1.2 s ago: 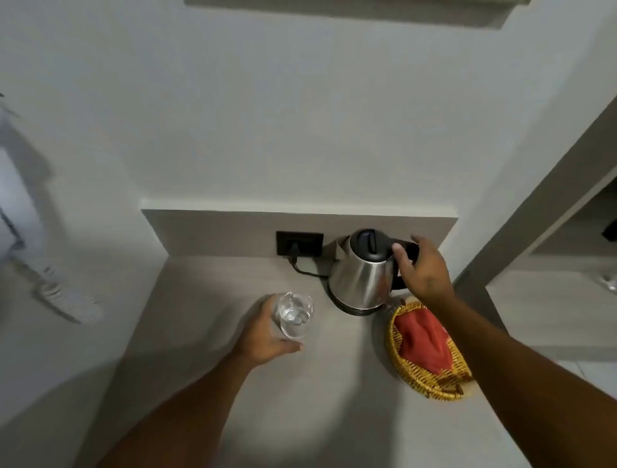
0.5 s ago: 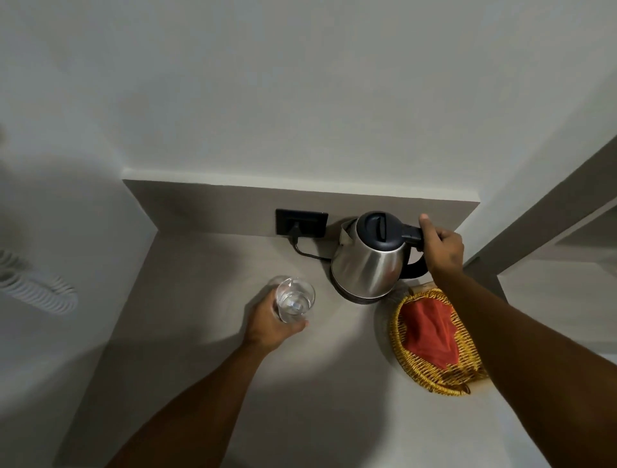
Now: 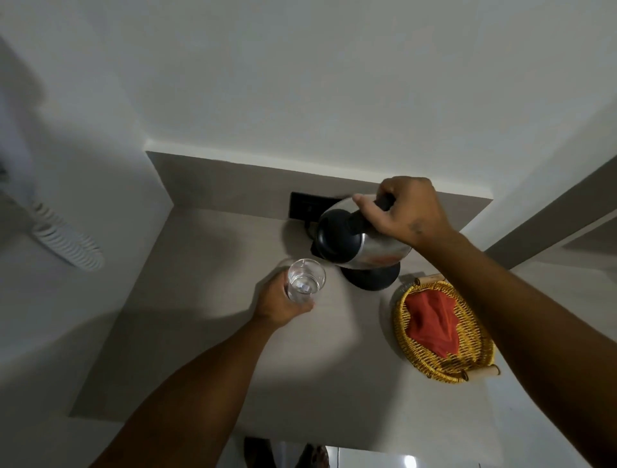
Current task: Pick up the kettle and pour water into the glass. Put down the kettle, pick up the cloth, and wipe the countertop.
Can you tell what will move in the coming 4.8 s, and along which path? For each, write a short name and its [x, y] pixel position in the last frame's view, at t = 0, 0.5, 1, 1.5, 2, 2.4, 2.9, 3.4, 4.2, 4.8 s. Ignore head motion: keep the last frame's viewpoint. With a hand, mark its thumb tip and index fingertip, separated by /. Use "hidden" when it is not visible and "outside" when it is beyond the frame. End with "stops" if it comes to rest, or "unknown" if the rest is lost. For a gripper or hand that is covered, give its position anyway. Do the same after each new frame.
stainless steel electric kettle: [361, 234] [357, 231] [357, 215] [357, 212] [355, 240] [382, 244] [383, 236] [387, 244] stops
red cloth: [432, 321] [432, 321] [432, 321] [432, 321] [432, 321] [432, 321] [432, 321] [432, 321] [440, 296] [348, 303]
left hand: [313, 308]/[301, 277] [314, 308]/[301, 276] [315, 308]/[301, 279] [314, 310]/[301, 278] [315, 308]/[300, 277] [314, 310]/[303, 268] [314, 311]/[304, 269] [315, 309]/[304, 268] [300, 305]/[278, 266] [305, 308]/[293, 261]
right hand: [358, 195]/[384, 212] [314, 221]/[347, 219] [303, 218]/[337, 210] [301, 213]/[335, 204] [331, 213]/[363, 219] [420, 204]/[423, 226] [433, 202]/[428, 225] [440, 208]/[431, 232] [424, 295]/[447, 286] [331, 312]/[348, 295]

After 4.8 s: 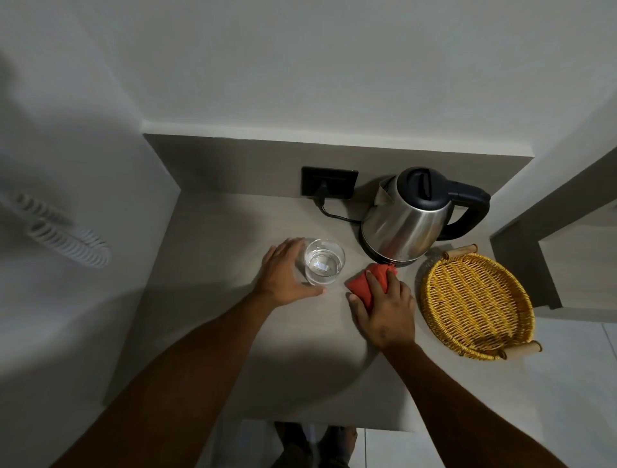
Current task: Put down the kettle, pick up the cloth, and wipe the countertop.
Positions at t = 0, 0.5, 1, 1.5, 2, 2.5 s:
clear drinking glass: [323, 262] [306, 240] [282, 234] [294, 254] [317, 269] [317, 269]
red cloth: [370, 283] [309, 295] [330, 297] [348, 264] [362, 275] [419, 274]
left hand: [325, 290]/[309, 242] [320, 265]/[307, 227] [293, 261]/[280, 225] [310, 279]/[297, 243] [328, 296]/[315, 253] [323, 298]/[298, 251]
right hand: [353, 293]/[370, 274] [297, 312]/[304, 286] [321, 318]/[327, 294] [338, 276]/[349, 255] [351, 286]/[364, 265] [403, 282]/[421, 261]

